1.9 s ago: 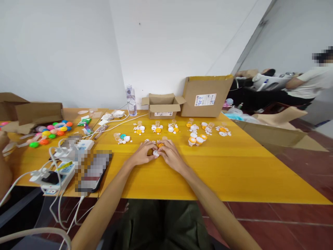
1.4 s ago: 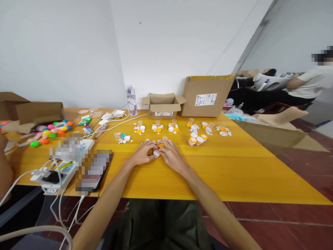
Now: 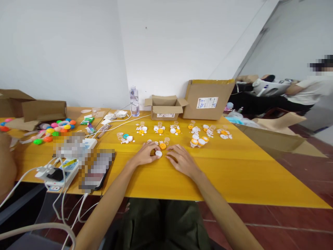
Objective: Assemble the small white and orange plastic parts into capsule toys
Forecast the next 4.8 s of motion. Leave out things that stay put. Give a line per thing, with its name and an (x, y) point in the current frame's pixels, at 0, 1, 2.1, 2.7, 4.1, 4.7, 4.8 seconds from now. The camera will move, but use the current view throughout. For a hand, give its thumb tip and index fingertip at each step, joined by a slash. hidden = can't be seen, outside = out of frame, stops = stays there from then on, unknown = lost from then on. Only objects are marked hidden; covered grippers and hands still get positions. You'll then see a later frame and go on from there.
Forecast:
right hand: (168, 156)/(164, 157) (162, 152)/(158, 155) (165, 156)/(156, 155) (165, 155)/(157, 155) (160, 153)/(158, 156) (161, 151)/(158, 155) (163, 150)/(159, 152)

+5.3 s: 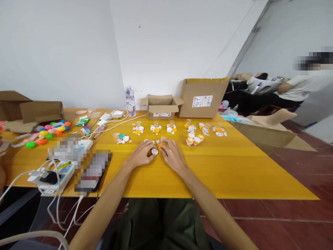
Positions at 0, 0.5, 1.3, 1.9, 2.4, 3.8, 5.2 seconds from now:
right hand: (162, 149)/(156, 149) (162, 149)/(160, 152) (163, 151)/(161, 153) (165, 143)/(166, 148) (164, 145)/(165, 149) (163, 147)/(162, 149) (157, 152)/(158, 154)

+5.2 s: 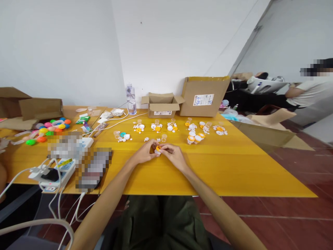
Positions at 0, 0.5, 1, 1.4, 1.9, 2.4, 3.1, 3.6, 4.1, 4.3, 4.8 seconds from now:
right hand: (158, 150)/(159, 152) (157, 152)/(156, 152) (157, 152)/(155, 151) (157, 153)/(153, 151) (157, 153)/(153, 151) (156, 154)/(154, 150) (158, 154)/(156, 152) (158, 155)/(157, 152) (158, 153)/(158, 150) (163, 148)/(163, 148) (164, 147)/(163, 148)

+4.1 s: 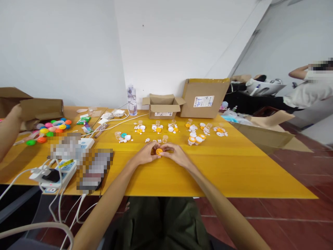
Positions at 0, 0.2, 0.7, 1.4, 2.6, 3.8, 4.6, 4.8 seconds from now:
left hand: (160, 156)/(160, 151) (159, 156)/(160, 151) (160, 156)/(160, 149) (147, 143)/(151, 140) (158, 150)/(159, 147) (156, 152)/(157, 151) (149, 148)/(151, 143) (143, 144)/(148, 140)
right hand: (159, 154)/(159, 151) (164, 149)/(164, 149) (165, 148)/(164, 149) (165, 149)/(164, 150) (161, 147)/(159, 150) (161, 147)/(159, 151) (165, 147)/(161, 147) (165, 147)/(161, 145)

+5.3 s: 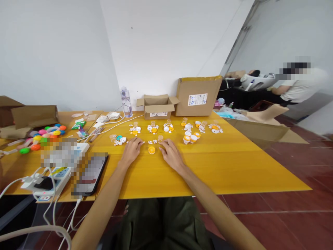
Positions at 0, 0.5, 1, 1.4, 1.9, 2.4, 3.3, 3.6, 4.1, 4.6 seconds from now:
small white toy part: (143, 142) (144, 143) (144, 143) (143, 142) (146, 143) (150, 139) (152, 136) stops
small white patterned toy part: (150, 142) (150, 142) (150, 142) (150, 142) (151, 141) (153, 136) stops
left hand: (140, 143)/(142, 146) (143, 145)/(144, 145) (143, 143)/(144, 146) (141, 142)/(143, 144) (143, 145)/(146, 146) (150, 139)/(150, 141) (155, 137)/(152, 138) (154, 136)/(152, 137) (151, 135)/(151, 136) (154, 138)/(151, 138)
right hand: (160, 148)/(155, 145) (150, 158)/(145, 149) (152, 152)/(150, 147) (150, 143)/(149, 144) (152, 141)/(150, 144) (153, 136)/(152, 139) (153, 136)/(153, 137) (151, 139)/(153, 136) (153, 137)/(151, 136) (155, 137)/(150, 136)

